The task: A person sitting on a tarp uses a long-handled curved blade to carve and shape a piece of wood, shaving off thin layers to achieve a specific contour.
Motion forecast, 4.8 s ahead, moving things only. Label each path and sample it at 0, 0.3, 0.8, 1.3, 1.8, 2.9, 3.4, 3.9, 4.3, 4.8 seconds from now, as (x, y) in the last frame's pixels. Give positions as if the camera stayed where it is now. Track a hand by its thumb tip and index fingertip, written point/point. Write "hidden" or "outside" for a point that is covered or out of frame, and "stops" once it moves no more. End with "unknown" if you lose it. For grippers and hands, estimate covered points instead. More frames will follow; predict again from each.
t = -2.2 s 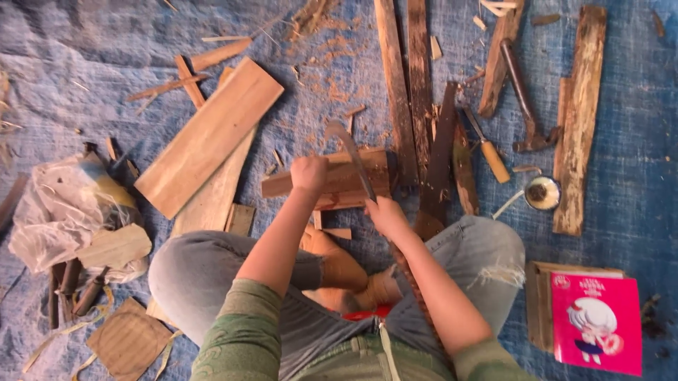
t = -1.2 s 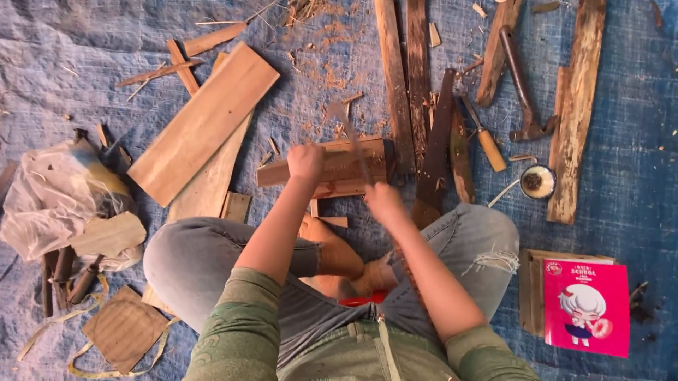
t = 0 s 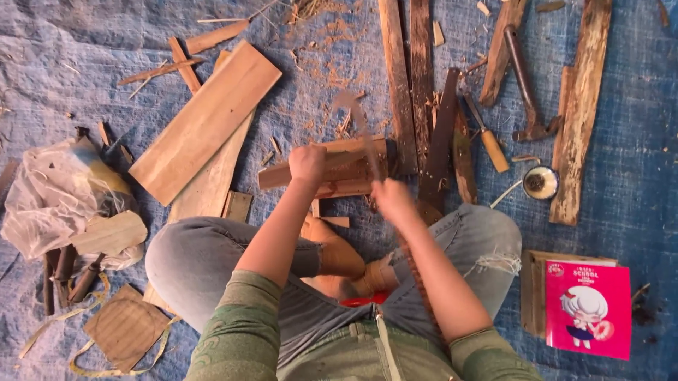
long-handled curved billhook blade: (376, 171) (370, 172) (369, 171) (414, 177) (443, 173) (387, 172) (387, 171) (377, 176) (379, 169) (376, 166)
paddle-shaped wooden workpiece: (328, 165) (326, 162) (326, 164) (341, 171) (365, 178) (337, 158) (337, 158) (339, 158) (339, 153) (339, 151)
left hand: (315, 154)/(318, 159) (314, 151)/(317, 158) (313, 150)/(315, 157) (325, 176)/(324, 174) (353, 183)/(354, 178) (329, 140)/(329, 146) stops
right hand: (371, 185)/(374, 204) (366, 186)/(373, 203) (364, 183)/(372, 199) (409, 191)/(403, 207) (436, 193)/(430, 191) (385, 188)/(387, 196) (386, 187)/(391, 194) (382, 194)/(387, 193) (378, 182)/(382, 189) (372, 181)/(381, 190)

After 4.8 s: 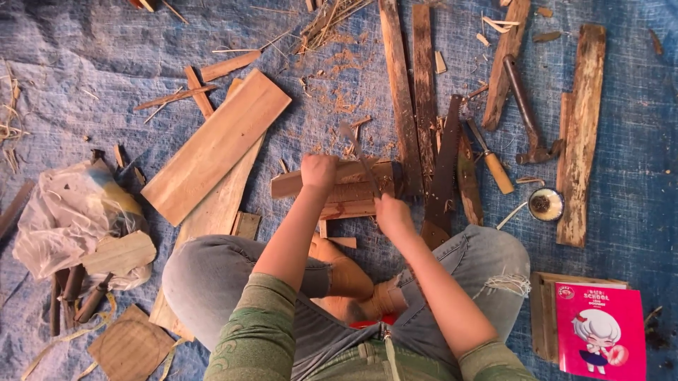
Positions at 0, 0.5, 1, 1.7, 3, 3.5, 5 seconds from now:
long-handled curved billhook blade: (375, 187) (377, 181) (368, 188) (473, 199) (475, 209) (464, 207) (384, 199)
paddle-shaped wooden workpiece: (339, 174) (337, 176) (337, 173) (392, 212) (388, 214) (390, 213) (336, 173)
left hand: (330, 162)/(334, 171) (328, 161)/(331, 169) (327, 161)/(331, 167) (374, 224)/(376, 218) (390, 240)/(410, 223) (385, 223)/(403, 212) (345, 173)/(344, 178)
right hand: (371, 202)/(381, 212) (377, 195)/(382, 204) (370, 199)/(376, 208) (459, 212)/(459, 202) (458, 219)/(466, 226) (453, 213)/(457, 227) (387, 213)/(392, 218)

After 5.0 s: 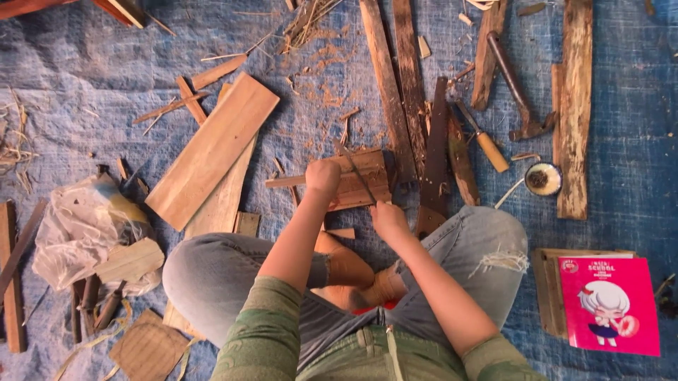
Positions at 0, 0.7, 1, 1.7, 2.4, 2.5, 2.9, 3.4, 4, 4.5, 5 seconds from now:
long-handled curved billhook blade: (369, 194) (359, 193) (362, 184) (361, 187) (357, 188) (359, 181) (357, 184) (354, 192) (356, 190) (358, 182) (354, 191)
left hand: (331, 171)/(331, 176) (317, 168)/(319, 172) (317, 168)/(318, 173) (316, 171)/(317, 175) (315, 175)/(316, 179) (315, 174)/(315, 178) (315, 176)/(316, 180) (314, 170)/(316, 175) stops
right hand: (372, 208)/(378, 212) (361, 205)/(371, 213) (364, 198)/(372, 207) (362, 197)/(368, 206) (358, 199)/(364, 208) (357, 196)/(370, 204) (358, 196)/(366, 205) (355, 204)/(362, 211) (359, 205)/(365, 209) (358, 196)/(369, 202) (359, 206)/(367, 212)

